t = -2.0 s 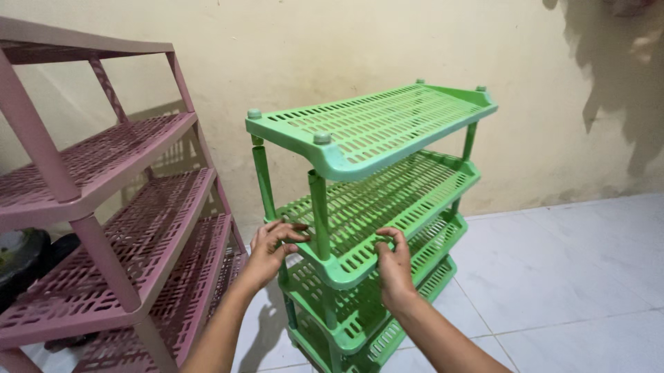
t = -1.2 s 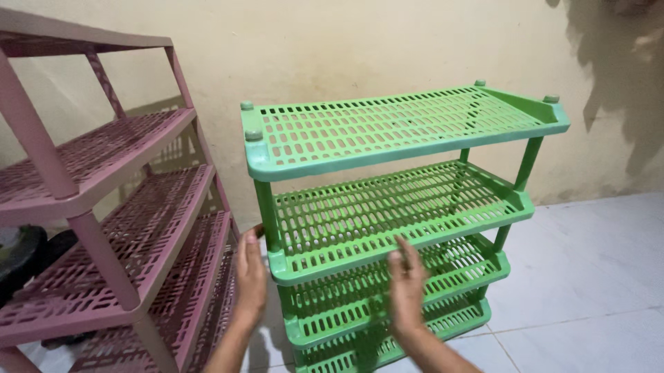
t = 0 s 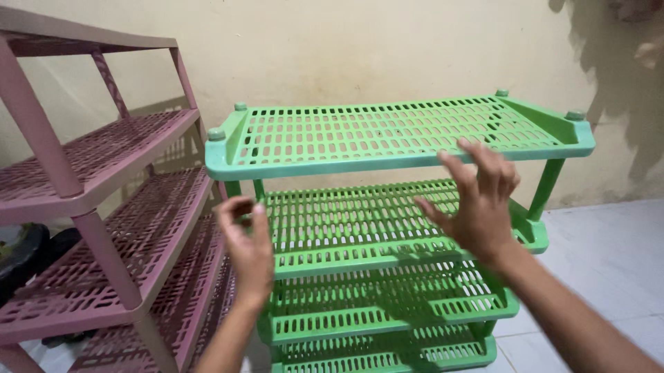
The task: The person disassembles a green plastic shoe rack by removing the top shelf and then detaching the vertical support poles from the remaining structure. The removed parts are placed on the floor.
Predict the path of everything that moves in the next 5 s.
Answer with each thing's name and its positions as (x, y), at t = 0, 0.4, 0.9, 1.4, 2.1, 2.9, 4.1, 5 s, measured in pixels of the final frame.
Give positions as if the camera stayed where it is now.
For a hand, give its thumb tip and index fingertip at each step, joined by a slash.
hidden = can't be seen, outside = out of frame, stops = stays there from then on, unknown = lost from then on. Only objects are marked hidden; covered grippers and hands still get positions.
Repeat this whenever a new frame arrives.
green slotted shelf with corner caps: (394, 133) (388, 132) (388, 123) (384, 95) (381, 110) (371, 107) (421, 97) outside
left hand: (263, 209)/(244, 199) (278, 141)/(283, 140) (286, 132)/(294, 125) (287, 84)/(293, 71) (281, 109)/(287, 93) (261, 109)/(271, 98) (265, 73)/(286, 60) (617, 80)/(573, 64)
right hand: (418, 198)/(446, 157) (498, 138)/(496, 151) (482, 136)/(468, 140) (506, 116)/(482, 120) (583, 125)/(552, 122) (613, 102)/(535, 114) (634, 108)/(589, 106) outside

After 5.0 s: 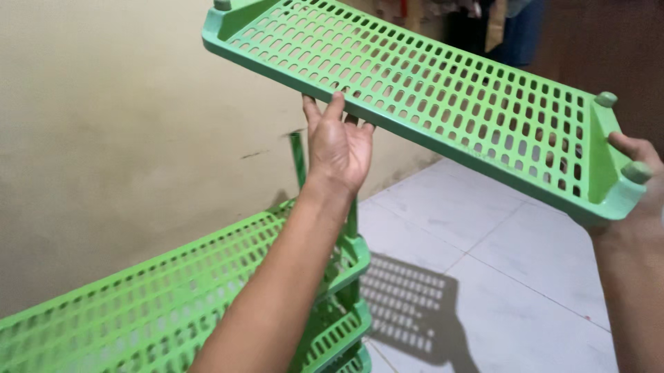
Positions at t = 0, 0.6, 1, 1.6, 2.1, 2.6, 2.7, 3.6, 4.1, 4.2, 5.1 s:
green plastic shoe rack: (187, 316) (187, 316) (187, 316) (187, 316) (187, 316) (187, 316) (187, 316) (187, 316) (187, 316) (183, 314) (209, 310)
green slotted shelf with corner caps: (431, 93) (466, 182) (453, 245) (457, 274) (448, 277) stops
green plastic support pole: (353, 216) (353, 216) (353, 216) (353, 216) (353, 216) (353, 216) (353, 216) (353, 216) (352, 201) (344, 216) (219, 343)
left hand: (339, 94)/(308, 78) (398, 191)/(384, 185) (395, 251)/(394, 249) (428, 295)/(431, 297) (429, 296)/(428, 304) (422, 268)/(418, 267) (426, 259)/(421, 254) (350, 289)/(349, 261) (305, 292)/(311, 275) (274, 288)/(283, 274) (169, 290)/(179, 274)
right hand: (621, 139)/(578, 127) (617, 233)/(601, 237) (550, 310)/(549, 304) (535, 330)/(523, 330) (520, 336)/(533, 333) (511, 285)/(526, 274) (504, 267)/(516, 253) (366, 182)/(339, 192) (362, 195)/(344, 218) (353, 211)/(336, 233) (245, 316)/(234, 329)

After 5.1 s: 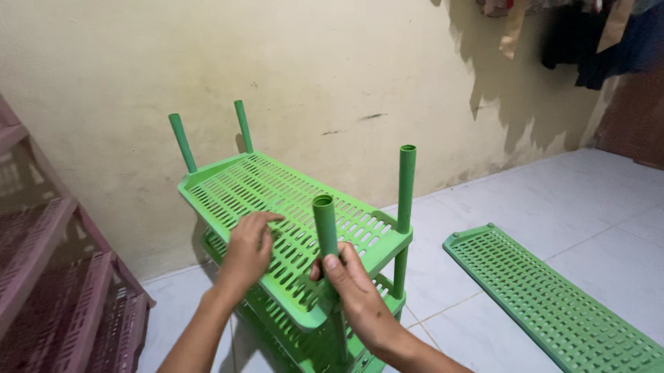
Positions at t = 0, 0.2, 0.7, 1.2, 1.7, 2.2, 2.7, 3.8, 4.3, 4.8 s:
green plastic shoe rack: (296, 254) (294, 255) (291, 262) (287, 264) (285, 265) (284, 266) (278, 277) stops
green plastic support pole: (328, 249) (339, 246) (329, 258) (275, 252) (271, 245) (276, 244) (271, 249) stops
left hand: (270, 228)/(278, 217) (298, 270)/(310, 250) (353, 306)/(339, 279) (306, 306)/(298, 272) (306, 299)/(292, 277) stops
right hand: (332, 257)/(320, 267) (345, 246)/(328, 244) (331, 212)/(315, 231) (272, 215)/(263, 230) (255, 210)/(283, 235) (256, 217)/(259, 218) (250, 207)/(273, 235) (247, 213)/(265, 236) (257, 228)/(257, 231) (251, 221)/(272, 243)

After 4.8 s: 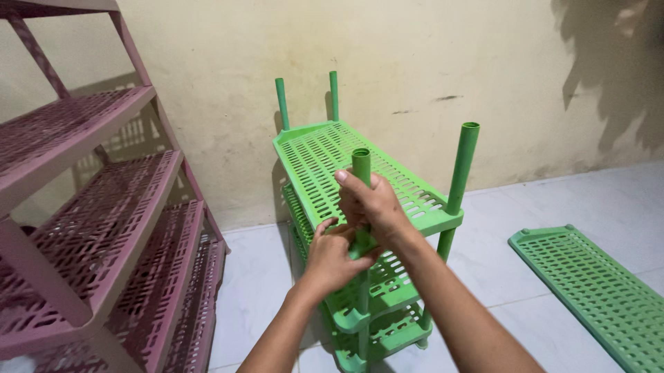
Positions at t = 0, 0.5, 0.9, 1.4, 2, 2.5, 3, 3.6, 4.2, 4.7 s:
right hand: (341, 175)/(357, 197) (347, 183)/(353, 197) (338, 177)/(349, 195) (344, 181)/(355, 198) (342, 181)/(357, 201) (354, 187)/(349, 184) (345, 182)/(364, 206) (336, 197)/(345, 194) (347, 186)/(353, 206) (336, 196)/(343, 202)

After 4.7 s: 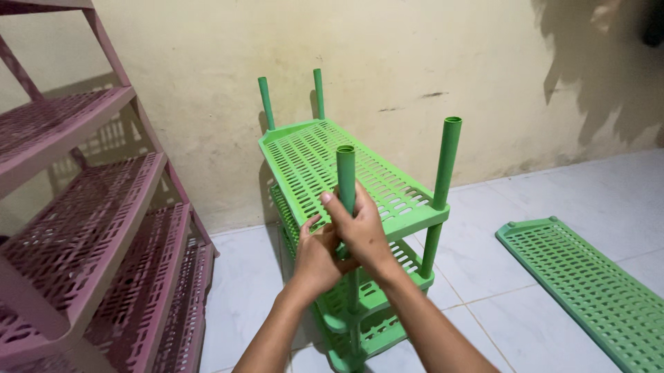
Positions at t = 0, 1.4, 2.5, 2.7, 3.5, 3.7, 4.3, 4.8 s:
left hand: (359, 261)/(353, 235) (365, 256)/(353, 237) (367, 255)/(355, 239) (363, 258)/(360, 233) (366, 255)/(356, 232) (361, 251)/(360, 229) (369, 253)/(355, 235) (358, 256)/(357, 233)
right hand: (325, 195)/(333, 201) (329, 183)/(349, 207) (332, 173)/(341, 194) (329, 188)/(340, 187) (330, 184)/(337, 196) (327, 192)/(340, 192) (334, 182)/(360, 203) (330, 192)/(339, 193)

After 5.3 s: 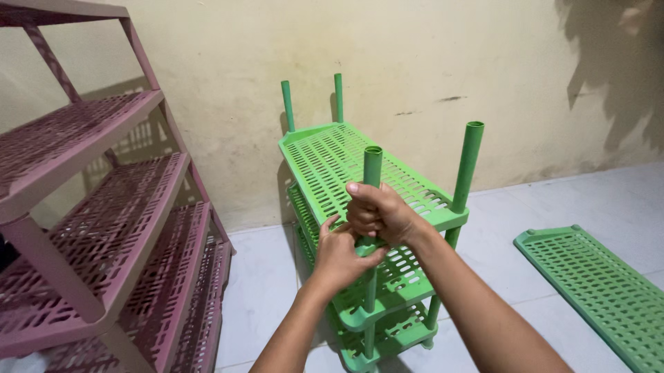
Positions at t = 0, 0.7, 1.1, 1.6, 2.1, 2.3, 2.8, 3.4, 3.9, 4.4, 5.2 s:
right hand: (354, 183)/(378, 205) (349, 178)/(356, 196) (348, 178)/(364, 196) (349, 175)/(352, 187) (358, 178)/(379, 198) (353, 179)/(358, 195) (352, 173)/(365, 194) (357, 190)/(364, 177) (357, 178)/(377, 201) (354, 188)/(359, 179) (351, 182)/(359, 197)

